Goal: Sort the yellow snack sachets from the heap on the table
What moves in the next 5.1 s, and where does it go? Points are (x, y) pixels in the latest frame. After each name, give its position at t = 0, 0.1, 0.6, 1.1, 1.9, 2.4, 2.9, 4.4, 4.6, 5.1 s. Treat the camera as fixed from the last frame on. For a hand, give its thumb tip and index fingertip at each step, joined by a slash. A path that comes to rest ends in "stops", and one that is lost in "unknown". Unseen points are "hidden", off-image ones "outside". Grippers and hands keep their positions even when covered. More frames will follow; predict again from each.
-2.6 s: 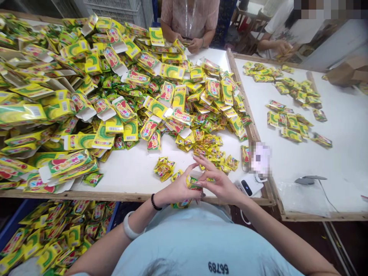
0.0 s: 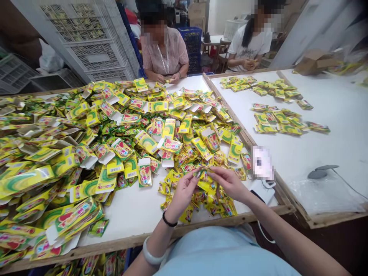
yellow-green snack box: (171, 145) (171, 145) (171, 145) (173, 146) (179, 139) (181, 150) (184, 166) (205, 208) (206, 207) (267, 156)
bunch of yellow snack sachets: (202, 175) (201, 177) (202, 175) (215, 172) (232, 184) (275, 173) (277, 174) hidden hidden hidden
left hand: (198, 176)/(202, 172) (197, 174)/(202, 177) (202, 185)/(203, 173) (173, 136)/(154, 134) (185, 145)/(170, 133) unknown
right hand: (211, 177)/(207, 176) (212, 174)/(214, 178) (203, 177)/(201, 171) (215, 171)/(215, 180) (230, 186)/(228, 182) (277, 176)/(280, 172) (278, 176)/(281, 173) (217, 204)/(213, 204) (219, 207)/(213, 208) (274, 169)/(275, 161)

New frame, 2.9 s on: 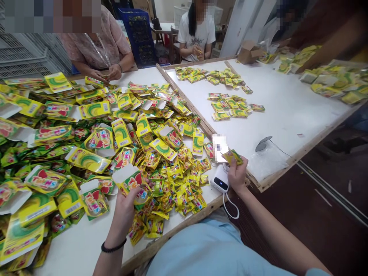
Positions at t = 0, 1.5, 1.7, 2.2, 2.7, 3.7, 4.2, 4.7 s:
yellow-green snack box: (133, 184) (171, 221) (172, 219) (224, 143) (236, 135) (264, 117) stops
bunch of yellow snack sachets: hidden hidden hidden hidden (140, 197) (156, 196) (161, 192) (167, 191)
left hand: (140, 184)/(143, 183) (180, 237)/(181, 215) (180, 237)/(180, 212) (156, 199)/(151, 185) (146, 195)/(144, 189) (154, 199)/(153, 194) (156, 193)/(159, 190) (126, 175)/(112, 165)
right hand: (233, 160)/(235, 156) (178, 215)/(173, 217) (180, 217)/(174, 221) (225, 158)/(225, 150) (163, 208)/(170, 205) (159, 208)/(161, 187) (159, 198)/(161, 197) (163, 193)/(166, 196)

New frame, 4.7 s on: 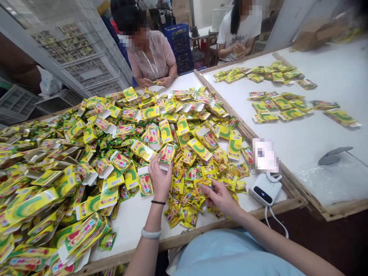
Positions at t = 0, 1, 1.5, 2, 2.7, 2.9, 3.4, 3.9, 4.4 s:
yellow-green snack box: (167, 155) (167, 154) (179, 168) (191, 178) (194, 184) (200, 194) (201, 208) (206, 207) (210, 205)
bunch of yellow snack sachets: (204, 186) (215, 188) (215, 181) (215, 175) (215, 164) (201, 176) (203, 197) hidden hidden
left hand: (170, 165)/(161, 155) (171, 164)/(160, 154) (178, 183)/(168, 167) (196, 191)/(175, 168) (208, 191)/(208, 187) (214, 201)/(208, 197) (214, 222)/(212, 213) (219, 218)/(216, 219) (220, 223)/(222, 214)
right hand: (201, 186)/(203, 190) (213, 192)/(219, 196) (212, 184)/(211, 181) (216, 174)/(210, 177) (213, 170)/(213, 163) (201, 181)/(198, 179) (213, 201)/(210, 204) (216, 208)/(207, 205) (217, 214)/(211, 215)

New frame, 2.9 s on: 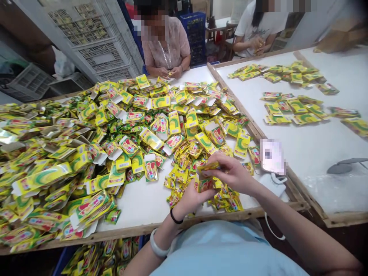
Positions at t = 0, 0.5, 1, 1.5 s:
yellow-green snack box: (205, 184) (205, 196) (210, 196) (214, 195)
bunch of yellow snack sachets: (209, 166) (208, 187) hidden hidden
left hand: (218, 191)/(212, 188) (216, 211)/(214, 203) (221, 208)/(218, 209) (221, 212)/(224, 205)
right hand: (209, 171)/(206, 169) (218, 191)/(214, 194) (220, 198)/(211, 195) (220, 204)/(213, 204)

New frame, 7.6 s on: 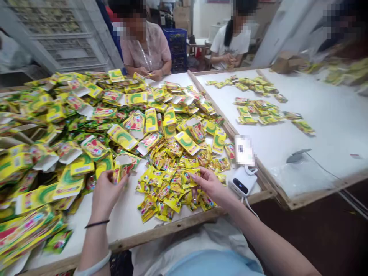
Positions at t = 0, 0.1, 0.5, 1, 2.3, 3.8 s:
yellow-green snack box: (123, 167) (119, 176) (174, 196) (181, 206) hidden hidden
bunch of yellow snack sachets: (190, 178) (196, 177) (195, 173) (187, 196) hidden hidden
left hand: (130, 174)/(116, 173) (129, 177)/(117, 172) (187, 204)/(187, 201) (193, 222)/(194, 209) (186, 163)/(179, 159) (191, 164)/(183, 162)
right hand: (192, 175)/(190, 176) (196, 176)/(194, 176) (195, 178)/(194, 171) (198, 202)/(191, 196) (224, 162)/(223, 154) (248, 174)/(247, 162)

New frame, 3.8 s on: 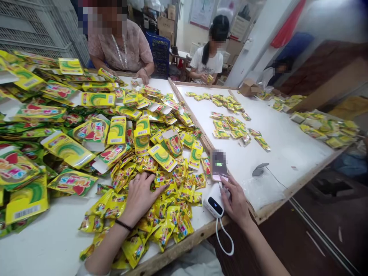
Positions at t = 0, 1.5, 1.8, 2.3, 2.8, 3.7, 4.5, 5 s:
yellow-green snack box: (163, 157) (163, 157) (163, 157) (163, 157) (163, 157) (154, 234) (208, 141) (204, 128)
bunch of yellow snack sachets: hidden (141, 201) (141, 204) (136, 203) (174, 192) (166, 220) hidden hidden
left hand: (165, 185)/(156, 181) (143, 213)/(145, 189) (133, 205)/(133, 217) (144, 212)/(145, 200) (158, 190)/(165, 174) (171, 240)/(173, 220) (157, 211)/(158, 193) (130, 199)/(125, 189)
right hand: (223, 192)/(223, 180) (174, 203)/(176, 185) (154, 200)/(154, 203) (150, 196)/(154, 196) (175, 198)/(175, 200) (170, 222)/(157, 228) (205, 161)/(211, 146) (138, 205)/(151, 197)

